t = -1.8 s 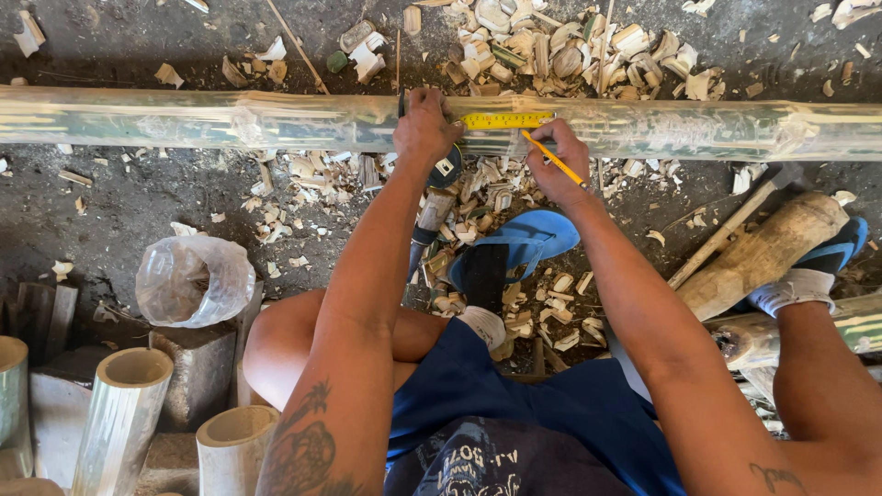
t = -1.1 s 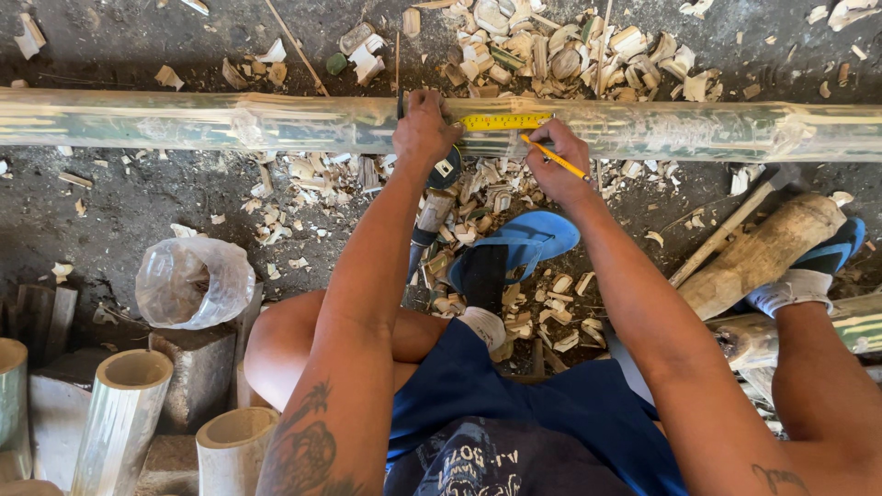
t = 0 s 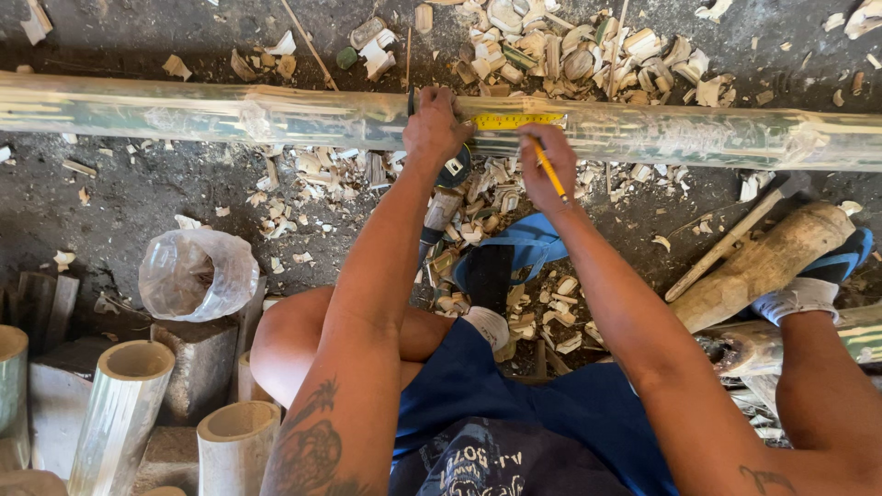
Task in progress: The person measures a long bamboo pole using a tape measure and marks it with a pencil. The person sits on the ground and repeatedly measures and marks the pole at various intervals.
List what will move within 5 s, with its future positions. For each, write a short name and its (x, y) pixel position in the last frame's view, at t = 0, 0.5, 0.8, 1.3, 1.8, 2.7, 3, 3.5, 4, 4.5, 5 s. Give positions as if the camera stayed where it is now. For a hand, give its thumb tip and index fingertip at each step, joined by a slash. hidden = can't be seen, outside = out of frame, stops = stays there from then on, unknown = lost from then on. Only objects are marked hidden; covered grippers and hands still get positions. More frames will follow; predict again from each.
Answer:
tape measure with black case and yellow blade: (455, 165) (454, 165) (454, 164) (453, 165) (454, 165) (483, 167) stops
yellow pencil: (549, 169) (574, 140) (573, 142) (572, 141) (573, 141) (613, 139) (614, 143) (629, 136) (659, 133) (652, 121) (577, 141)
left hand: (473, 131)/(452, 108) (473, 130)/(453, 110) (472, 130)/(454, 110) (473, 132)/(452, 113) (473, 131)/(452, 110) (510, 131)/(485, 104) stops
right hand: (522, 137)/(519, 134) (564, 115)/(570, 104) (562, 116)/(564, 106) (562, 117)/(561, 108) (563, 119)/(561, 118) (595, 116)/(598, 114) (594, 118)/(597, 118) (607, 112)/(602, 108) (620, 118)/(622, 108) (610, 123)/(607, 126) (556, 167)/(555, 140)

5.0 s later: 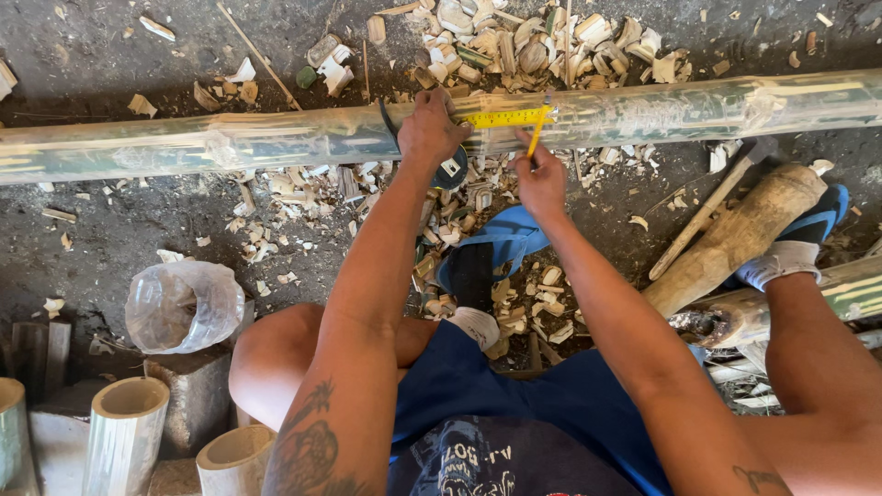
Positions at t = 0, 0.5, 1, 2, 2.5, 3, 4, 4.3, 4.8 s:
yellow pencil: (537, 132) (557, 81) (619, 80) (588, 77) (589, 79) (595, 106) (528, 124) stops
left hand: (470, 130)/(446, 112) (470, 131)/(446, 110) (468, 129)/(441, 102) stops
right hand: (521, 161)/(517, 134) (552, 108)/(553, 105) (620, 105)/(622, 110) (587, 103)/(587, 105) (588, 101)/(591, 102) (582, 128)/(578, 118) (521, 152)/(518, 131) stops

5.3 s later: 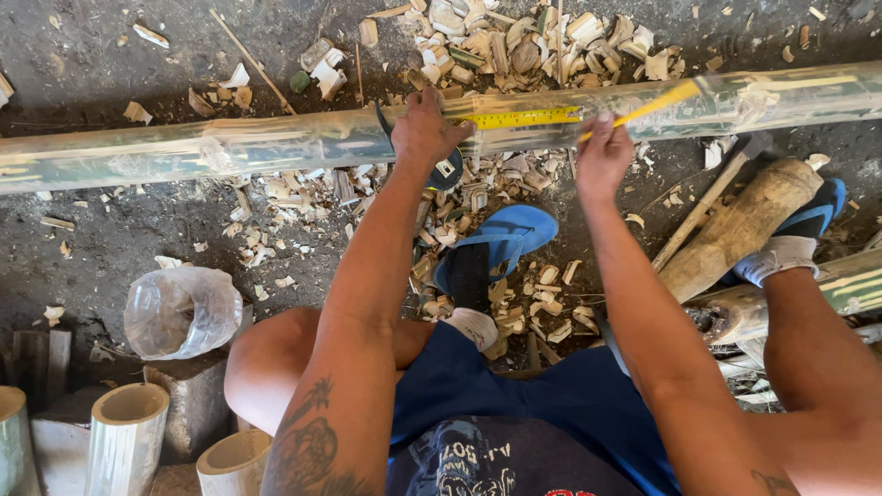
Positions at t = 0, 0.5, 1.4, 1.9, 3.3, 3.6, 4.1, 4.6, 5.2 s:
tape measure with black case and yellow blade: (445, 168) (443, 169) (442, 168) (443, 168) (334, 178) stops
yellow pencil: (645, 109) (620, 102) (618, 93) (609, 96) (483, 146) (434, 176) (426, 160) (422, 159) (433, 161)
left hand: (473, 130)/(432, 98) (471, 131)/(431, 96) (471, 132)/(431, 102) (471, 133)/(426, 99) (349, 141)/(317, 121) stops
right hand: (602, 115)/(581, 132) (585, 112)/(590, 105) (582, 107)/(588, 107) (576, 78)/(571, 67) (481, 114)/(488, 113) (404, 155)/(395, 146) (398, 148)/(402, 146) (395, 144)/(399, 144) (414, 157)/(407, 144)

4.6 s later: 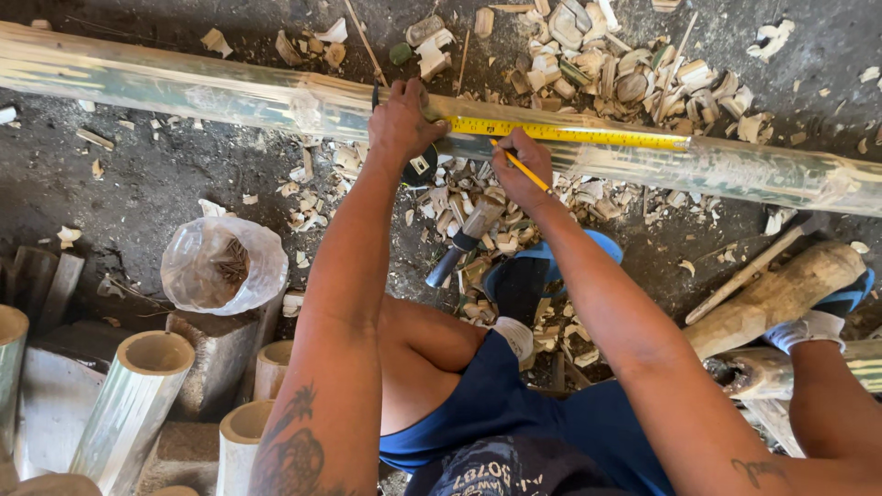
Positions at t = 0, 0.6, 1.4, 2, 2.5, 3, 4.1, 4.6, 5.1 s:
tape measure with black case and yellow blade: (420, 164) (419, 164) (496, 175) (562, 181) (598, 186) (603, 186) stops
yellow pencil: (522, 167) (529, 171) (627, 179) (777, 192) (874, 188) (864, 189) (856, 184) (849, 184) (844, 184)
left hand: (446, 129)/(419, 101) (446, 130)/(418, 103) (533, 137)/(515, 124) (617, 159)/(592, 143) (657, 163)/(637, 146) (662, 160)/(644, 151) (669, 158)/(641, 144) (666, 158)/(644, 149) (655, 161)/(629, 149)
right hand: (498, 146)/(503, 147) (511, 163)/(507, 148) (611, 189)/(640, 158) (746, 186)/(725, 188) (832, 180)/(830, 182) (828, 183)/(824, 187) (816, 176)/(816, 187) (807, 175)/(810, 182) (810, 175)/(806, 182)

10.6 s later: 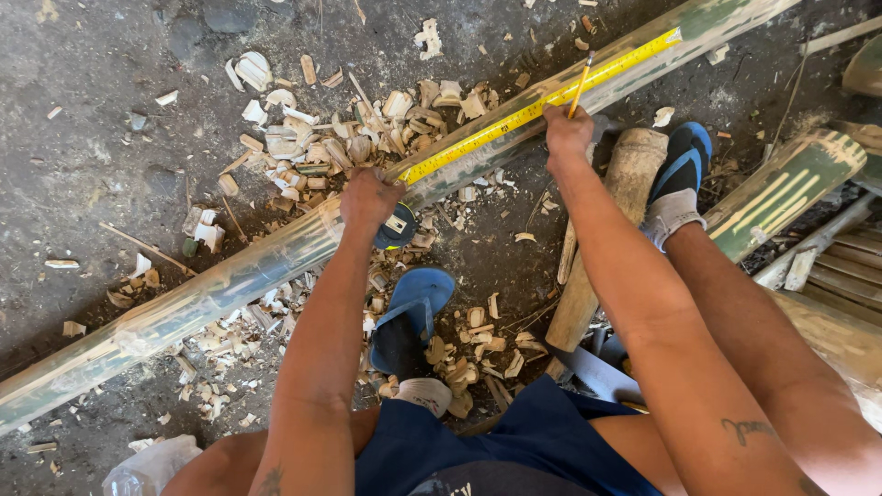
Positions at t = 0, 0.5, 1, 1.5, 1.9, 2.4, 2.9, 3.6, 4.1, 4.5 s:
tape measure with black case and yellow blade: (394, 225) (327, 247) (304, 289) (414, 227) (505, 124) (595, 122) (639, 105) (667, 93) (666, 92) (674, 85)
yellow pencil: (580, 88) (554, 93) (489, 130) (551, 97) outside outside outside outside outside outside
left hand: (404, 188)/(387, 192) (344, 211)/(322, 207) (325, 254)/(312, 253) (439, 194)/(419, 187) (548, 72)/(529, 66) (648, 54)/(622, 54) (666, 42)/(639, 47) (697, 30)/(664, 34) (693, 33)/(659, 34) (692, 35)/(651, 40)
right hand: (548, 103)/(553, 107) (513, 102)/(518, 103) (459, 143)/(464, 143) (524, 119)/(521, 128) (656, 17)/(653, 21) outside outside/(771, 3) outside/(758, 5) outside/(754, 10) outside

